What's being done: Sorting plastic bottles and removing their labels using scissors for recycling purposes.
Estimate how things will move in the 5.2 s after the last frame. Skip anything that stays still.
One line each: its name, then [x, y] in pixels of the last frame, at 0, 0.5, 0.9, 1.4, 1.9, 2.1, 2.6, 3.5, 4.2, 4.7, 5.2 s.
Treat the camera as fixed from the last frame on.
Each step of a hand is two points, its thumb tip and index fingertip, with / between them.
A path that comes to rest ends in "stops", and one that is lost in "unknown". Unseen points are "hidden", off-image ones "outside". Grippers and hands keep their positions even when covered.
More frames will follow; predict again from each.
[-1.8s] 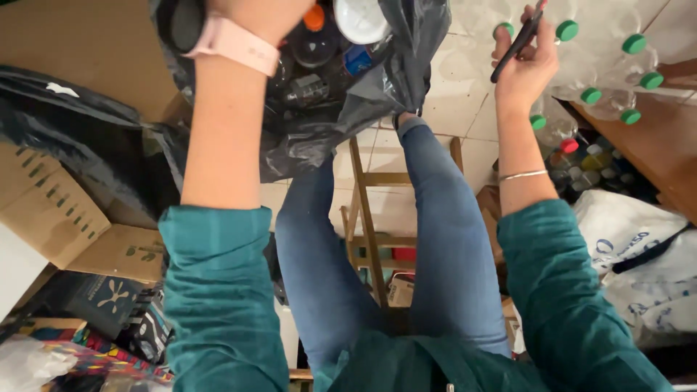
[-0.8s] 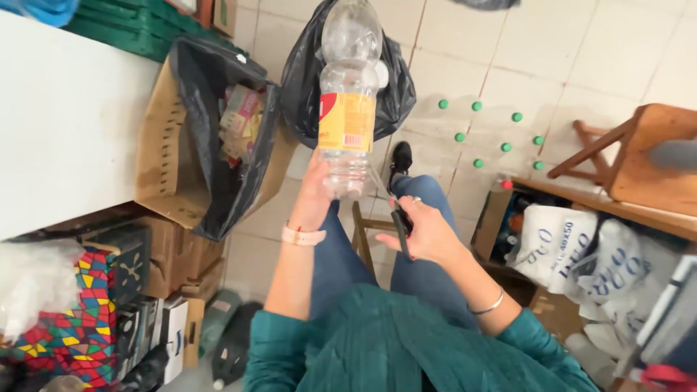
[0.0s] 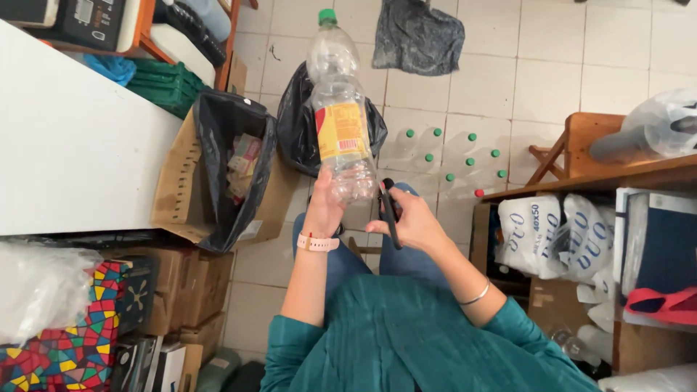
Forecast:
black and red scissors: [387, 205] [388, 204] [381, 190] [409, 187] [390, 161] [406, 148] [430, 109] [500, 122] [495, 125] [502, 135] [512, 137]
clear plastic bottle with green cap: [340, 111] [336, 116] [321, 119] [359, 134] [325, 135] [282, 163] [370, 197] [396, 169] [392, 167] [400, 124] [397, 123]
yellow and red bottle label: [342, 131] [339, 136] [328, 140] [360, 170] [332, 166] [294, 182] [354, 223] [363, 177] [356, 178] [391, 125] [387, 124]
left hand: [328, 166]/[336, 152] [334, 176]/[334, 153] [341, 156]/[306, 117] [378, 190]/[341, 141] [330, 174]/[320, 146] [295, 188]/[292, 170] [337, 219]/[364, 210] [370, 195]/[358, 187] [352, 194]/[354, 184] [297, 188]/[303, 180] [288, 179]/[294, 190]
right hand: [365, 228]/[385, 209] [366, 224]/[383, 206] [366, 229]/[391, 196] [384, 212]/[403, 183] [377, 195]/[391, 167] [383, 171]/[395, 153] [416, 124]/[409, 122] [470, 135]/[471, 128] [466, 135]/[465, 133] [497, 120]/[486, 133] [502, 123]/[488, 136]

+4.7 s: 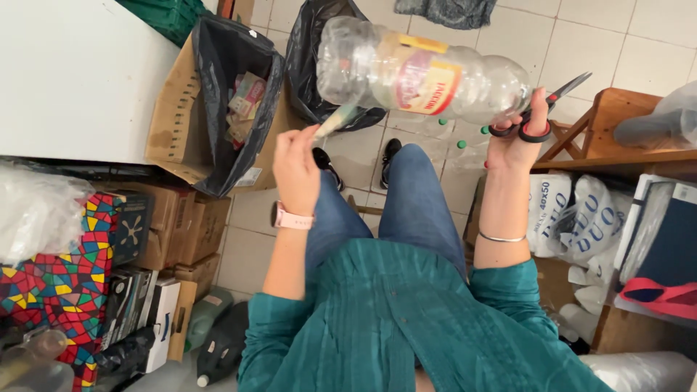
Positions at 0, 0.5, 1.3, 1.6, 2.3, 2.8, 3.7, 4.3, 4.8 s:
black and red scissors: [544, 105] [556, 107] [600, 118] [593, 121] [588, 118] [582, 120] [530, 141] [574, 115] [565, 92]
clear plastic bottle with green cap: [430, 78] [427, 77] [423, 100] [420, 96] [418, 111] [419, 121] [409, 148] [451, 113] [474, 75]
yellow and red bottle label: [419, 78] [416, 77] [380, 93] [384, 86] [372, 106] [373, 118] [367, 138] [313, 139] [243, 124]
left hand: [307, 139]/[315, 131] [300, 127]/[305, 141] [388, 121]/[375, 119] [385, 119]/[362, 104] [370, 120]/[376, 108] [372, 116]/[368, 106] [348, 132]/[337, 125] [272, 137]/[265, 142] [206, 136]/[199, 138]
right hand: [543, 86]/[525, 100] [550, 90]/[528, 104] [553, 120]/[559, 111] [555, 122]/[549, 113] [556, 121]/[515, 152] [517, 128]/[537, 120] [451, 162]/[480, 144] [526, 119]/[547, 111] [549, 78]/[559, 86]

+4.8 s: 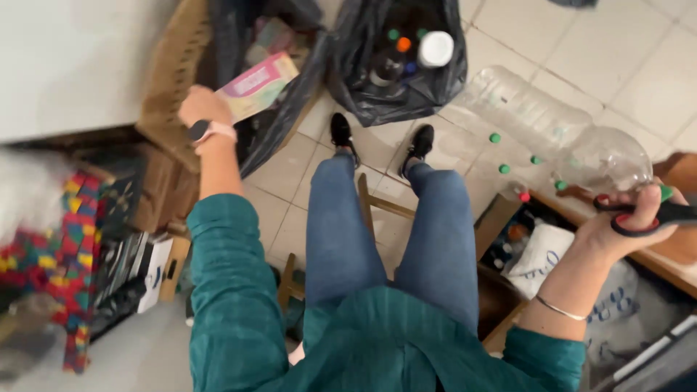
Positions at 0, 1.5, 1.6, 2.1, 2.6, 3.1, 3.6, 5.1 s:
black and red scissors: [667, 215] [521, 88] [519, 91] [544, 76] [514, 90] [470, 112] [477, 109] [636, 369]
clear plastic bottle with green cap: [561, 131] [499, 105] [498, 109] [512, 93] [524, 84] stops
clear plastic bottle with green cap: [390, 40] [390, 40] [390, 40] [390, 40] [396, 35] [397, 10] outside hidden
left hand: [211, 96]/[202, 97] [341, 40]/[339, 38] [347, 41]/[350, 40] [403, 47]/[407, 39] [388, 45]/[401, 31] [401, 2]/outside outside unknown
right hand: [656, 189]/[661, 201] [518, 75]/[522, 79] [515, 84]/[519, 85] [530, 72]/[545, 72] [495, 89]/[506, 87] [456, 110]/[466, 100] [460, 127]/[474, 110] [587, 376]/[655, 372]

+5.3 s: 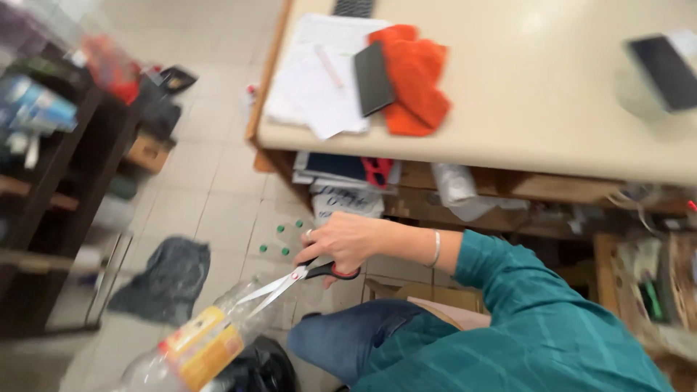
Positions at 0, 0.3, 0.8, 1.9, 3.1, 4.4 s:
black and red scissors: [298, 273] [291, 286] [272, 314] [275, 329] [265, 344] [265, 358]
right hand: [328, 292]/[294, 263] [316, 299]/[282, 282] [306, 316]/[267, 308] [304, 326]/[260, 323] [286, 338]/[255, 333] [304, 351]/[236, 368]

